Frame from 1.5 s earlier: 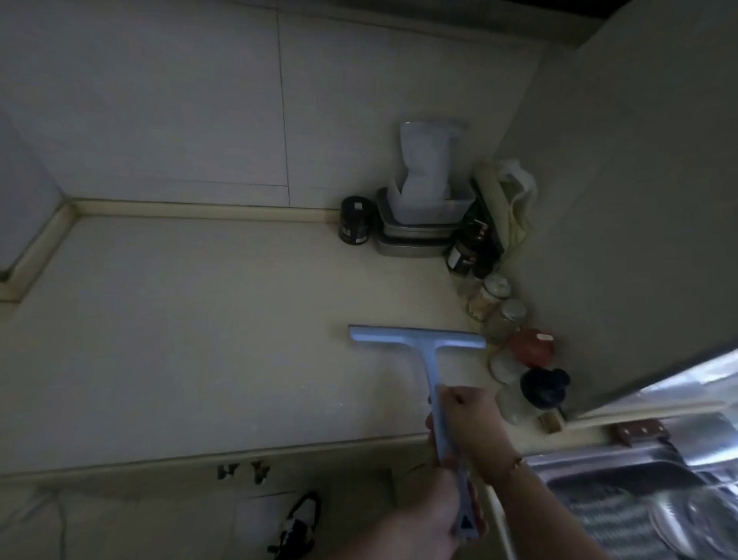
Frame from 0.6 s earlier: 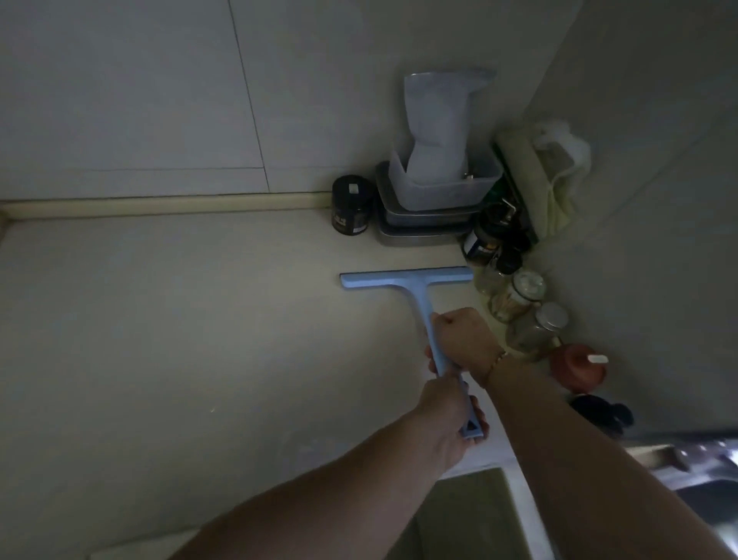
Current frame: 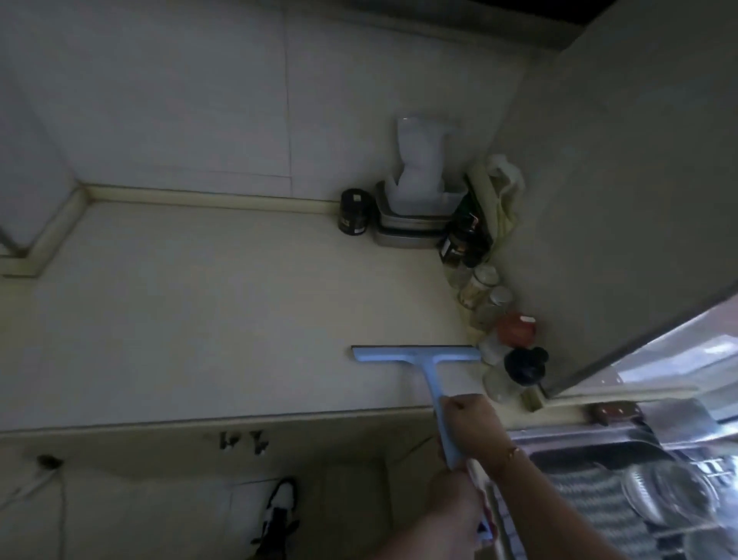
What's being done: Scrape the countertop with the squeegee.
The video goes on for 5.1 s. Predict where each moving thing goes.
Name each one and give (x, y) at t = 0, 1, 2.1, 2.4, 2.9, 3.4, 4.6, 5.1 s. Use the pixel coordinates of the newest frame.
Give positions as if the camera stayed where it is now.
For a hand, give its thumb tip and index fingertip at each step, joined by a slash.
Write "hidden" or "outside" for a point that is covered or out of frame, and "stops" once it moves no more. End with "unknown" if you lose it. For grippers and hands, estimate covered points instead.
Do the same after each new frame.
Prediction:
light blue squeegee: hidden hidden hidden (113, 214) (105, 219) (118, 226) (210, 235) (245, 235)

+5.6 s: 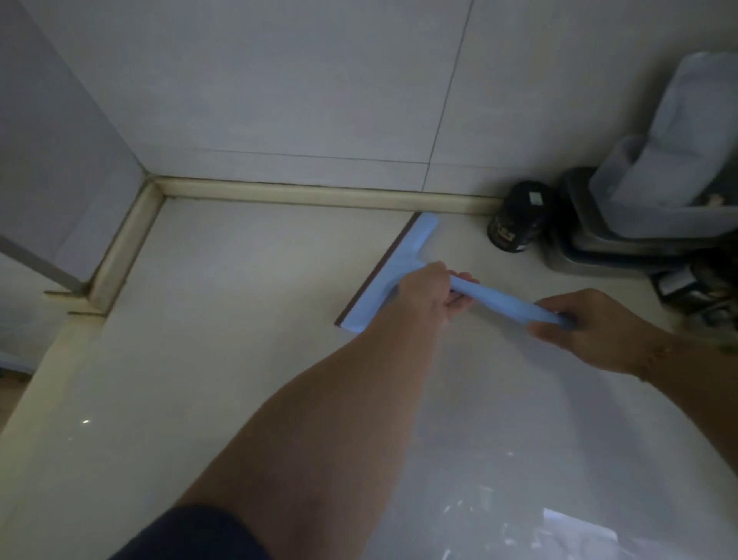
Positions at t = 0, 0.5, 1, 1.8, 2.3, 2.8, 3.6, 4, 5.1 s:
light blue squeegee: (447, 281) (448, 283) (463, 283) (458, 334) (453, 410) (460, 427) (351, 416) (299, 407) (79, 434)
left hand: (441, 269)/(454, 271) (451, 272)/(461, 282) (470, 274)/(478, 280) (464, 312)/(481, 332) (462, 366)/(476, 405) (470, 425)/(492, 502) (311, 439)/(276, 500) (263, 425)/(207, 473) (3, 464)/outside
right hand: (524, 325)/(528, 328) (525, 330)/(532, 338) (545, 333)/(549, 341) (479, 420)/(492, 435) (440, 505)/(448, 516) (533, 457)/(547, 490) (372, 388)/(355, 399) (334, 380)/(320, 386) (147, 396)/(108, 419)

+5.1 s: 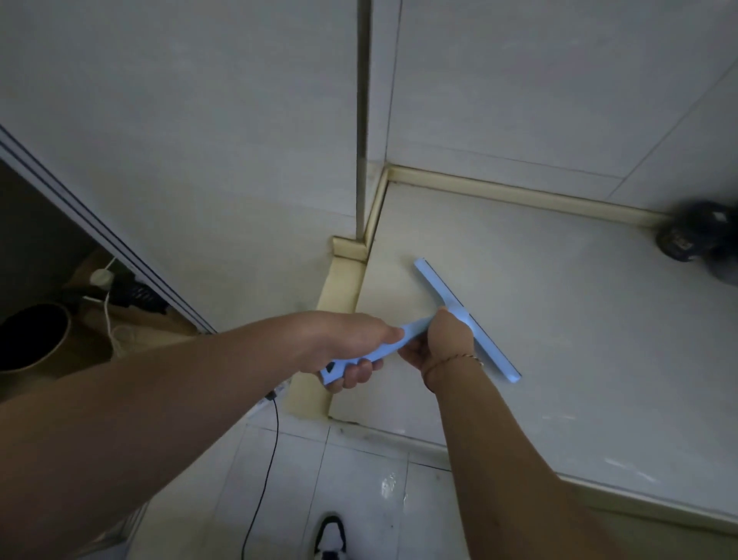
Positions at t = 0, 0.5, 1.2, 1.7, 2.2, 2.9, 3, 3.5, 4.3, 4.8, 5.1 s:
light blue squeegee: (424, 326) (403, 359) (423, 407) (426, 434) (424, 461) (658, 435) outside outside outside outside outside
left hand: (403, 330)/(373, 363) (388, 381)/(376, 428) (422, 445)/(433, 506) (423, 475)/(444, 546) (420, 507)/outside (664, 520)/(672, 559) outside outside outside outside outside
right hand: (435, 316)/(418, 325) (408, 331)/(395, 353) (418, 369)/(416, 404) (422, 395)/(418, 433) (418, 419)/(416, 457) (719, 529)/(708, 551) outside outside outside outside outside

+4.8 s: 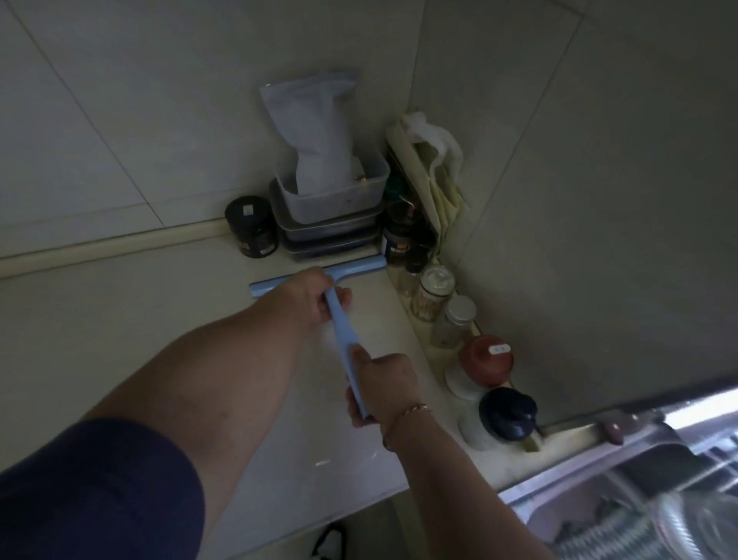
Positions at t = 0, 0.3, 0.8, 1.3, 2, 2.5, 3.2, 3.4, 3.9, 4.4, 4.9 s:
light blue squeegee: (337, 309) (343, 332) (359, 393) (381, 479) (380, 459) (299, 301) (331, 484) (338, 523) (238, 371) (222, 348) outside
left hand: (335, 284)/(337, 286) (342, 301)/(345, 307) (356, 354)/(363, 365) (373, 421)/(384, 440) (374, 399)/(387, 418) (304, 273)/(310, 280) (323, 416)/(339, 438) (327, 444)/(344, 469) (245, 320)/(256, 337) (231, 315)/(240, 328) (246, 485)/(259, 514)
right hand: (351, 346)/(348, 381) (359, 371)/(358, 415) (384, 451)/(378, 516) (411, 552)/outside (397, 553)/outside (310, 341)/(301, 379) outside outside (242, 421)/(234, 470) (225, 397)/(217, 444) outside

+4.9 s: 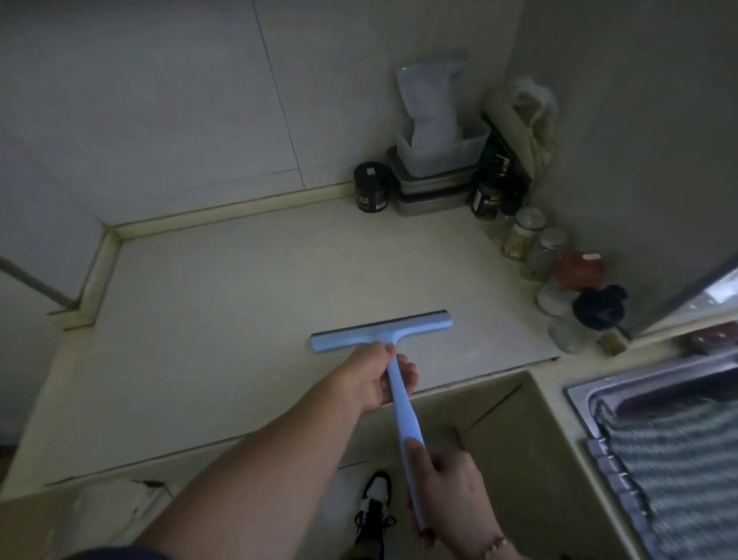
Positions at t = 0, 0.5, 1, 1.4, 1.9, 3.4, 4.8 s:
light blue squeegee: (397, 381) (325, 281) (287, 217) (288, 232) (299, 327) (158, 241) (141, 425)
left hand: (392, 347)/(406, 360) (324, 254)/(334, 264) (289, 204)/(293, 210) (291, 218)/(298, 224) (305, 302)/(315, 311) (174, 224)/(176, 234) (173, 379)/(175, 397)
right hand: (407, 432)/(416, 491) (336, 316)/(334, 356) (290, 231)/(287, 255) (288, 251)/(285, 275) (301, 367)/(294, 404) (149, 259)/(144, 287) (92, 482)/(93, 547)

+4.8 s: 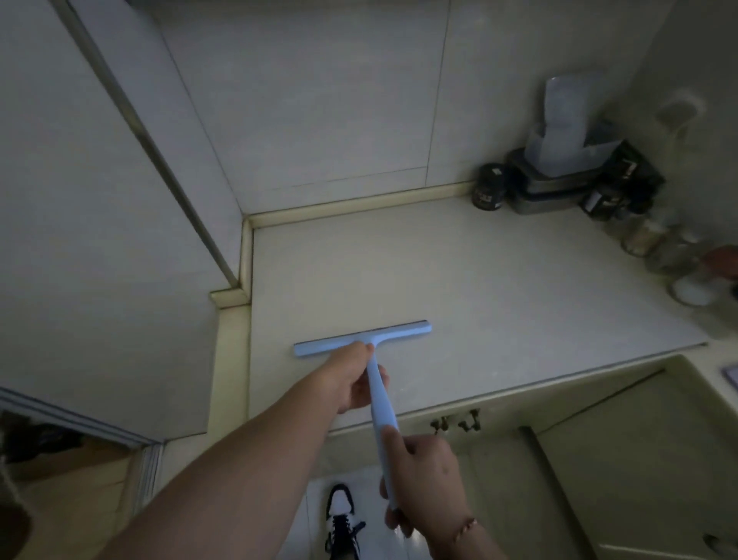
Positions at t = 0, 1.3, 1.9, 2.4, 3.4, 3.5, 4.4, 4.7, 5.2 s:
light blue squeegee: (377, 384) (301, 242) (312, 325) (315, 388) (403, 369) (423, 353) (446, 385) (501, 334) (549, 370)
left hand: (373, 349)/(381, 364) (299, 223)/(307, 240) (310, 299)/(319, 320) (313, 349)/(321, 377) (396, 329)/(404, 357) (411, 318)/(422, 345) (433, 355)/(446, 387) (482, 307)/(497, 335) (520, 341)/(538, 370)
right hand: (381, 425)/(385, 486) (303, 259)/(299, 285) (321, 358)/(316, 397) (321, 432)/(314, 484) (418, 420)/(413, 479) (442, 396)/(439, 450) (466, 430)/(486, 478) (533, 368)/(538, 420) (587, 413)/(615, 464)

